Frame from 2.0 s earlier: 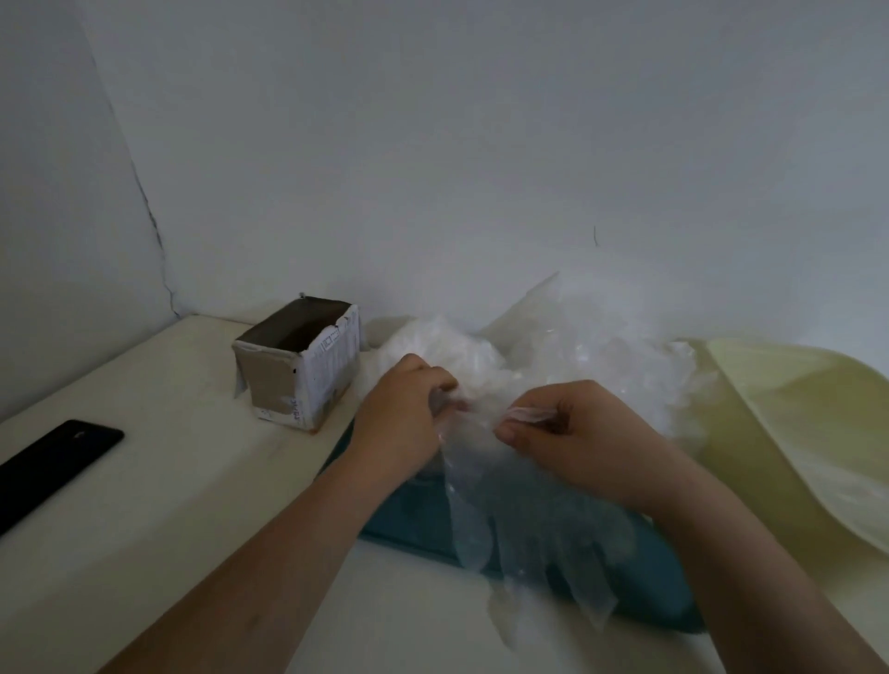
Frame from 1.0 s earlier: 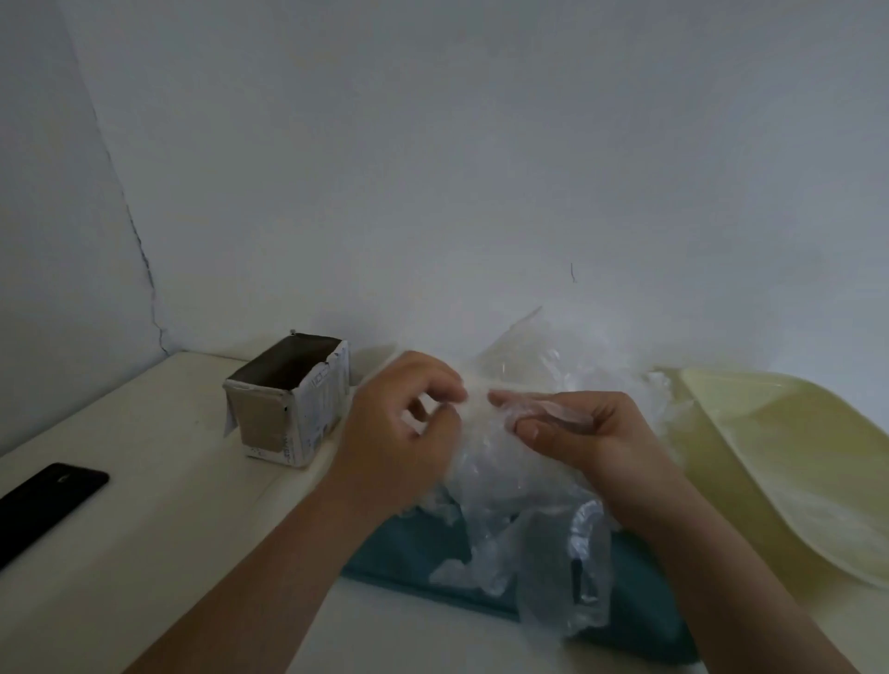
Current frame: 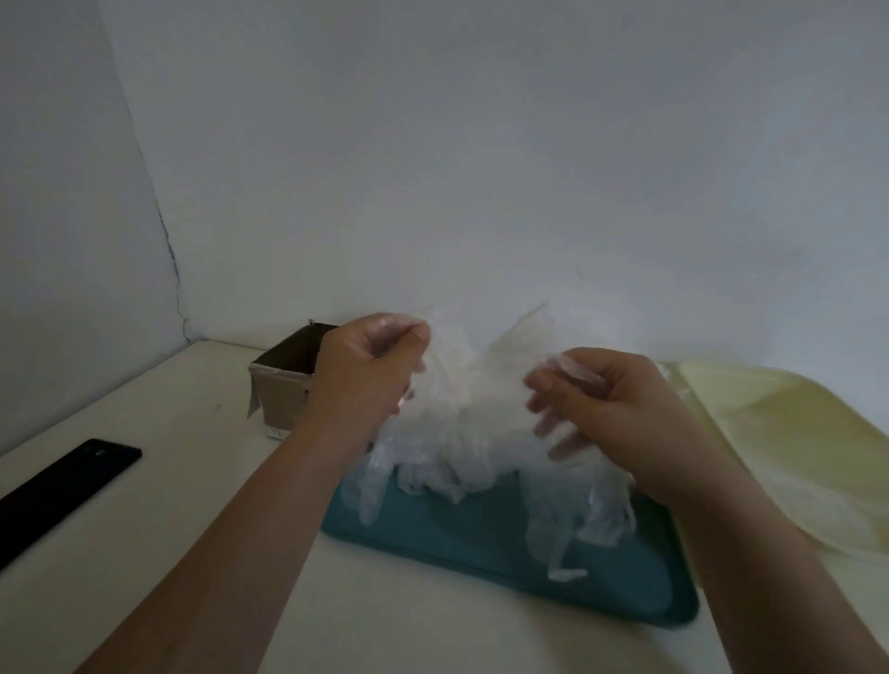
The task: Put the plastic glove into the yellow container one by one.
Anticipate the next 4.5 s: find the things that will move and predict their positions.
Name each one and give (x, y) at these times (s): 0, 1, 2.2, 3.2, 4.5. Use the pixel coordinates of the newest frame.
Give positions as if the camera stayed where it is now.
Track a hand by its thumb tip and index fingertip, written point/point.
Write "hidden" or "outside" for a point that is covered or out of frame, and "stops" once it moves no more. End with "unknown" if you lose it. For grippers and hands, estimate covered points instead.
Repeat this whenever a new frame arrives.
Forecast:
clear plastic glove: (486, 445) (850, 436) (839, 495) hidden hidden
clear plastic glove: hidden hidden hidden (564, 437) (504, 431)
left hand: (422, 327)/(426, 328) (798, 361)/(811, 334) (489, 410)/(481, 382) (522, 422)/(535, 420) (456, 372)/(459, 383)
right hand: (541, 376)/(534, 391) (866, 391)/(855, 364) (566, 385)/(550, 373) (542, 354)/(517, 394) (561, 367)/(557, 373)

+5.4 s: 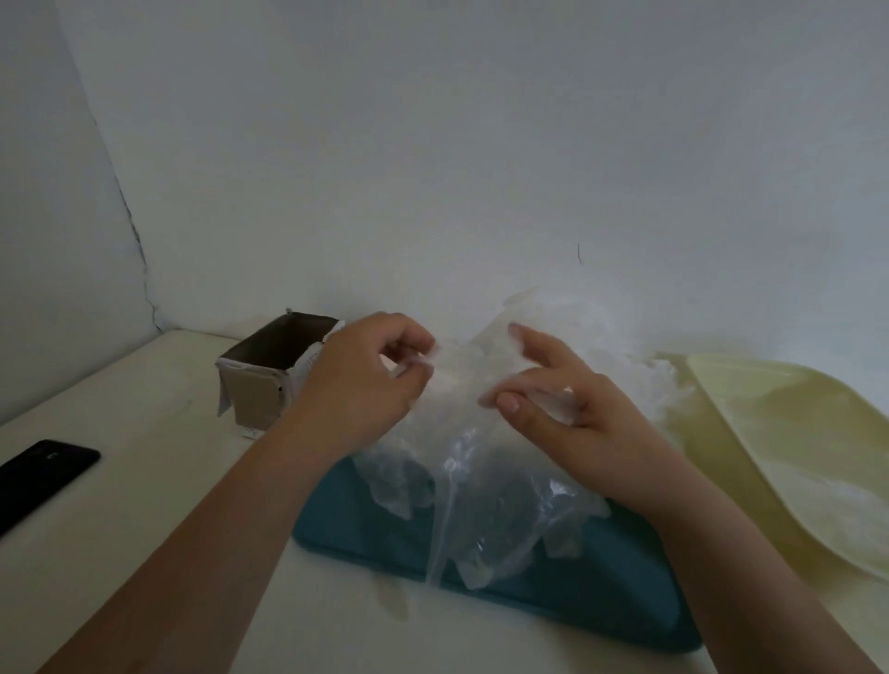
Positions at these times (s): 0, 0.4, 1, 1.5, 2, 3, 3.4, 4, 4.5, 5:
clear plastic glove: (486, 472) (485, 484) (503, 463) (498, 467) (609, 475) (844, 450) (767, 352) (879, 479) (814, 518) outside
left hand: (428, 361)/(432, 351) (467, 377)/(476, 375) (470, 351)/(438, 323) (453, 379)/(466, 381) (440, 411)/(445, 415) (730, 339)/(737, 360) (783, 268)/(784, 287) (793, 404)/(785, 371) (729, 349)/(742, 322) (546, 399)/(563, 406)
right hand: (501, 398)/(482, 402) (495, 419)/(472, 411) (545, 367)/(526, 371) (542, 364)/(525, 377) (653, 352)/(634, 364) (877, 359)/(866, 373) (760, 405)/(800, 408) outside/(871, 344) (725, 510)/(684, 460) (586, 365)/(551, 354)

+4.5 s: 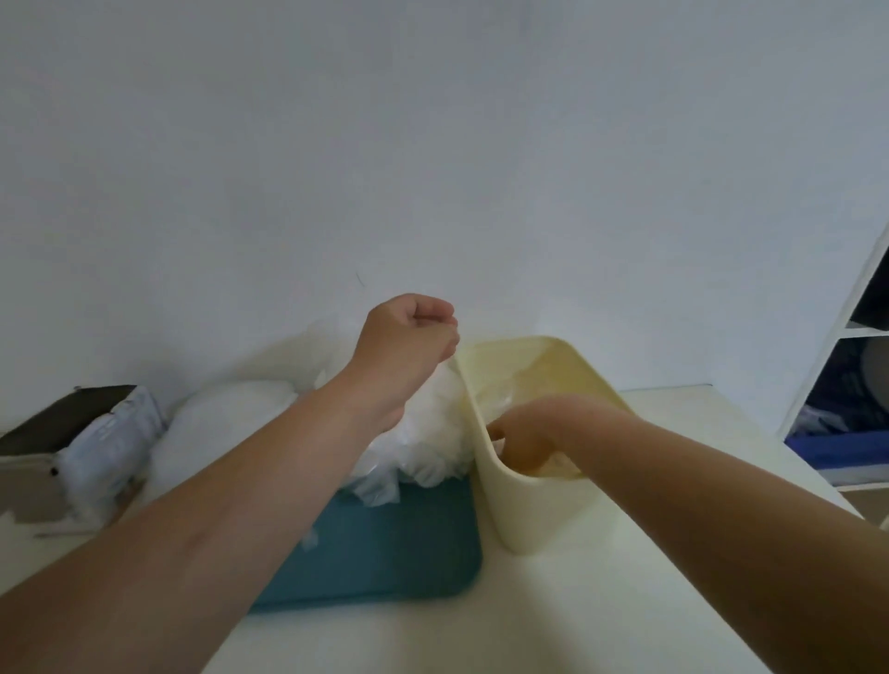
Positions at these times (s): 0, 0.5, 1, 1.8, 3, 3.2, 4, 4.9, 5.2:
clear plastic glove: (545, 452) (548, 431) hidden hidden hidden hidden hidden hidden hidden
clear plastic glove: hidden hidden (242, 514) (244, 510) (269, 565) (249, 555) (254, 497) (436, 457) (440, 461)
left hand: (448, 338)/(452, 315) (308, 414)/(318, 416) (211, 537)/(206, 525) (205, 514)/(168, 529) (189, 545)/(144, 550) (169, 531)/(142, 541) (159, 389)/(216, 398) (323, 467)/(335, 472) (312, 393)/(383, 441)
right hand: (498, 465)/(478, 432) (325, 377)/(306, 374) (292, 448)/(278, 441) (265, 493)/(291, 463) (227, 473)/(236, 488) (221, 505)/(216, 510) (272, 413)/(267, 429) (447, 369)/(442, 381) (441, 374)/(428, 382)

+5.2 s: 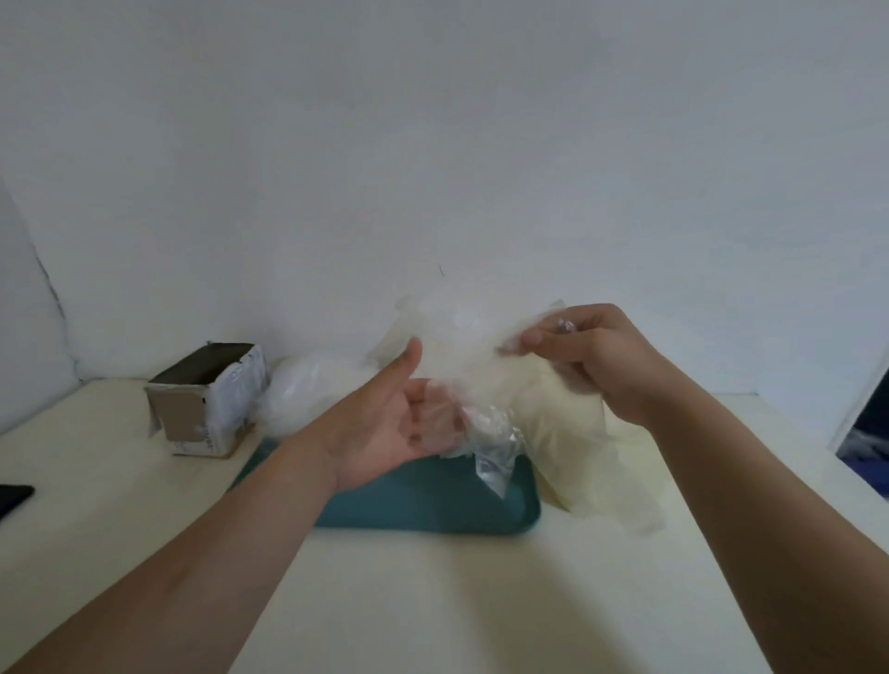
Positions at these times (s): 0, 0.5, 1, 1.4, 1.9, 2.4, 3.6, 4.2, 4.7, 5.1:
clear plastic glove: (521, 410) (580, 373) (533, 334) (615, 383) (599, 426) hidden hidden hidden hidden hidden
clear plastic glove: hidden hidden hidden hidden hidden hidden (340, 412) (356, 404) (368, 398) (359, 423)
left hand: (425, 346)/(468, 397) (471, 296)/(475, 297) (530, 286)/(515, 286) (579, 369)/(582, 355) (527, 344)/(521, 315) (425, 357)/(435, 346) (328, 391)/(336, 396) (341, 372)/(356, 369) (342, 372)/(346, 373) (312, 373)/(311, 384)
right hand: (529, 339)/(517, 345) (613, 315)/(612, 324) (567, 358)/(575, 357) (670, 296)/(649, 270) (547, 425)/(540, 403) (470, 332)/(460, 327) (345, 418)/(352, 370) (360, 350)/(358, 372) (372, 360)/(364, 363) (397, 347)/(387, 355)

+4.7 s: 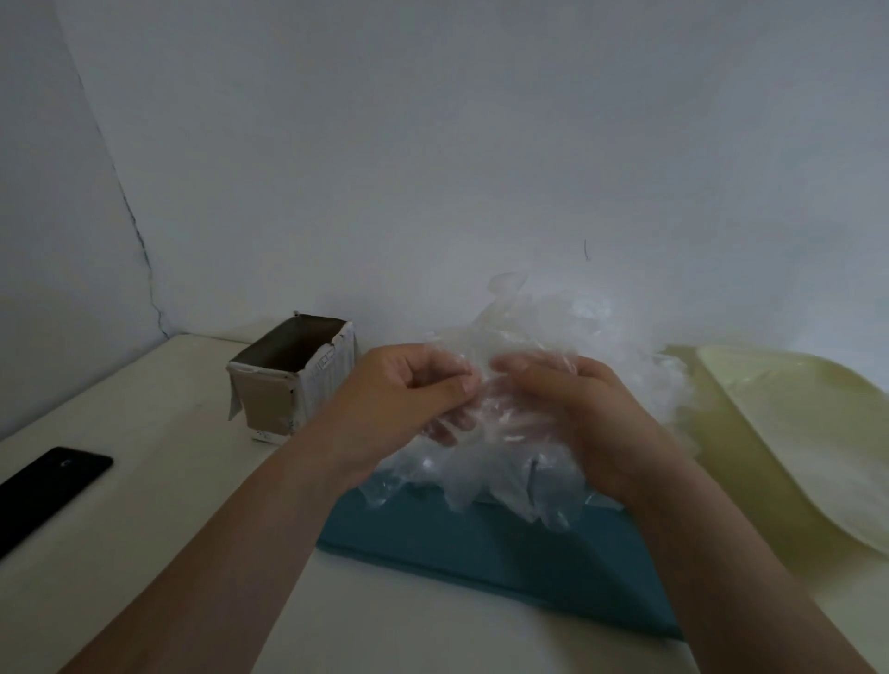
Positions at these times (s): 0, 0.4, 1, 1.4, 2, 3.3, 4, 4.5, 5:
clear plastic glove: (500, 424) (480, 450) (479, 522) (470, 461) (507, 480) (543, 421) (788, 384) (841, 400) (862, 502)
left hand: (468, 385)/(471, 385) (422, 375)/(420, 388) (438, 427)/(423, 438) (415, 373)/(433, 376) (464, 391)/(477, 392) (492, 353)/(509, 360) (674, 250)/(713, 244) (825, 358)/(830, 336) (753, 335)/(731, 302)
right hand: (511, 375)/(497, 375) (538, 355)/(523, 365) (490, 459)/(485, 472) (513, 382)/(496, 390) (524, 386)/(508, 392) (594, 341)/(574, 351) outside (867, 347)/(857, 318) (773, 414)/(748, 380)

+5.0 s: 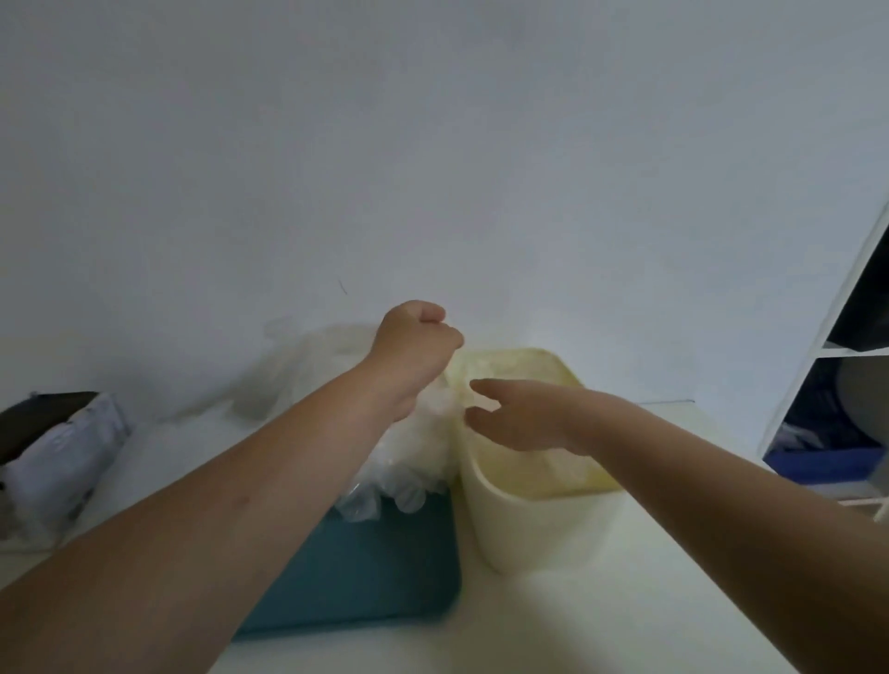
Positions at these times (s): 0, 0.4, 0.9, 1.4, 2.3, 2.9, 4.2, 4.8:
clear plastic glove: (542, 459) (535, 466) (540, 437) hidden hidden hidden hidden hidden
clear plastic glove: hidden hidden hidden (241, 469) (244, 499) (212, 470) (256, 553) (217, 534)
left hand: (457, 342)/(446, 317) (417, 362)/(423, 340) (234, 445)/(240, 421) (193, 470)/(198, 429) (220, 453)/(247, 454) (149, 407)/(160, 411) (185, 470)/(183, 483) (202, 445)/(218, 442)
right hand: (471, 404)/(470, 378) (469, 444)/(474, 406) (279, 433)/(273, 400) (273, 471)/(295, 444) (241, 411)/(235, 434) (285, 394)/(277, 404) (225, 474)/(227, 487) (227, 454)/(223, 455)

